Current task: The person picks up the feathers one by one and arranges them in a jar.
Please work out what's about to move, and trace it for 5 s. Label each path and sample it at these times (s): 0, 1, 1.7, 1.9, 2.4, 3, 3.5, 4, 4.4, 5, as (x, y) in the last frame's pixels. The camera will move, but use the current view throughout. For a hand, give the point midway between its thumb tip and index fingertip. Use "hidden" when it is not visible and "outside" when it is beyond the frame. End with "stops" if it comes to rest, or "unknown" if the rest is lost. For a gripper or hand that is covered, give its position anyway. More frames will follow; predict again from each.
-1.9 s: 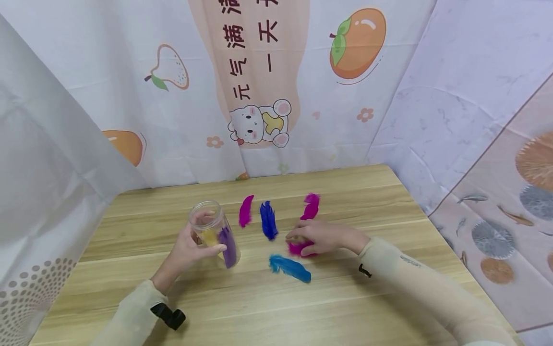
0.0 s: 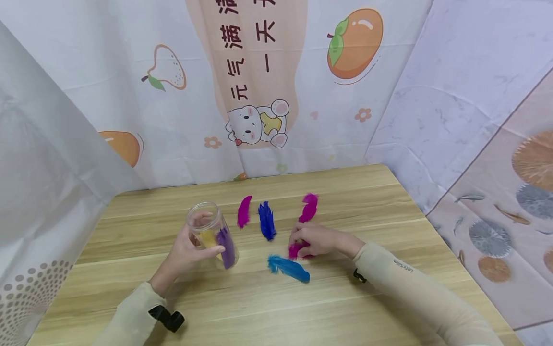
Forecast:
magenta feather: (299, 250) (300, 249) (298, 237) (298, 237) (301, 239) (306, 242) (305, 242) (302, 242) (300, 242) (292, 239)
right hand: (292, 256) (294, 256) (292, 244) (291, 242) (291, 241) (294, 241) (292, 241) (289, 240) (286, 238) (279, 235)

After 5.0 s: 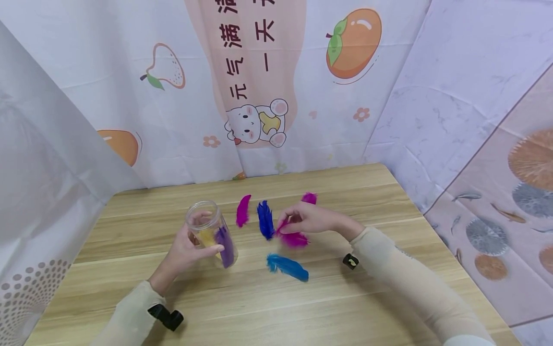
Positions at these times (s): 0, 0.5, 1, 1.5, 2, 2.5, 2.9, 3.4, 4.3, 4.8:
magenta feather: (291, 237) (276, 235) (272, 230) (269, 226) (260, 222) (240, 221) (232, 214) (212, 199) (191, 203) (194, 207)
right hand: (278, 234) (264, 230) (257, 222) (251, 217) (241, 212) (221, 211) (213, 204) (193, 185) (179, 187) (182, 192)

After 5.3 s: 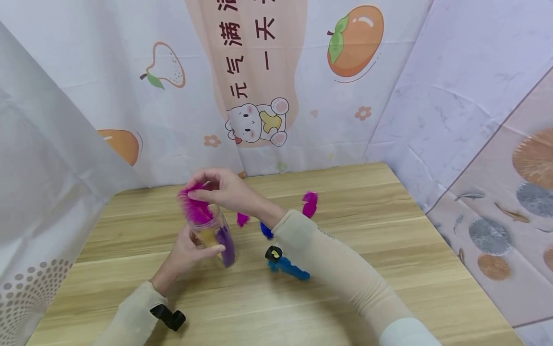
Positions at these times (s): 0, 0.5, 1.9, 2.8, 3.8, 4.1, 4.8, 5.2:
magenta feather: (196, 208) (197, 207) (223, 247) stops
right hand: (184, 194) (184, 196) (184, 198) (205, 184) (261, 256) (266, 264) (271, 265) (272, 266)

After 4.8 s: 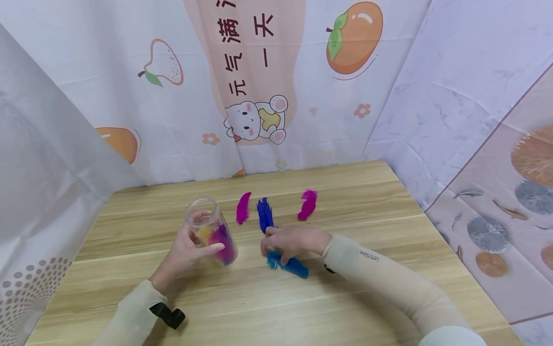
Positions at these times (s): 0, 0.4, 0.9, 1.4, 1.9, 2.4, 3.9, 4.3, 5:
light blue feather: (289, 264) (288, 264) (288, 264) (285, 264) (284, 263) (280, 263) (267, 247) (266, 243) (265, 240)
right hand: (270, 263) (271, 264) (274, 266) (274, 266) (275, 266) (270, 261) (259, 249) (260, 247) (261, 244)

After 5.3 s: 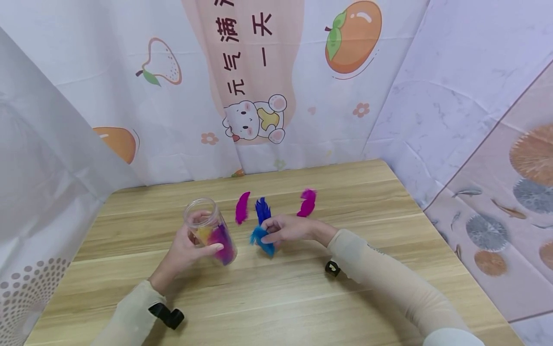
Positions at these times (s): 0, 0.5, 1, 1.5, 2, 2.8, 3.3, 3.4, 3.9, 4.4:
light blue feather: (263, 240) (261, 238) (260, 238) (258, 237) (252, 235) (245, 223) (245, 218) (245, 215) (245, 211) (243, 211)
right hand: (258, 244) (257, 242) (259, 243) (254, 242) (250, 241) (240, 229) (238, 224) stops

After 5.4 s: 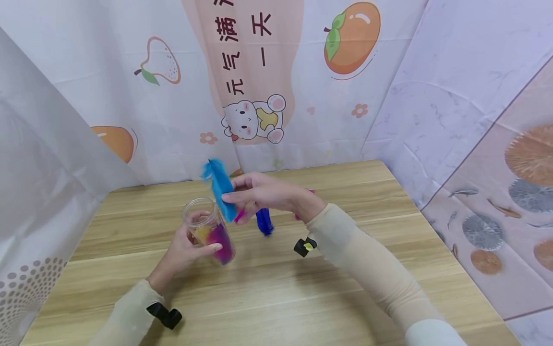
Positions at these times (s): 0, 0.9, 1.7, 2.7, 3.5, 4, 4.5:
light blue feather: (222, 189) (213, 176) (202, 182) (199, 198) (196, 200) (195, 205) (195, 206)
right hand: (219, 200) (203, 191) (195, 194) (193, 202) (183, 199) (182, 202) (183, 206)

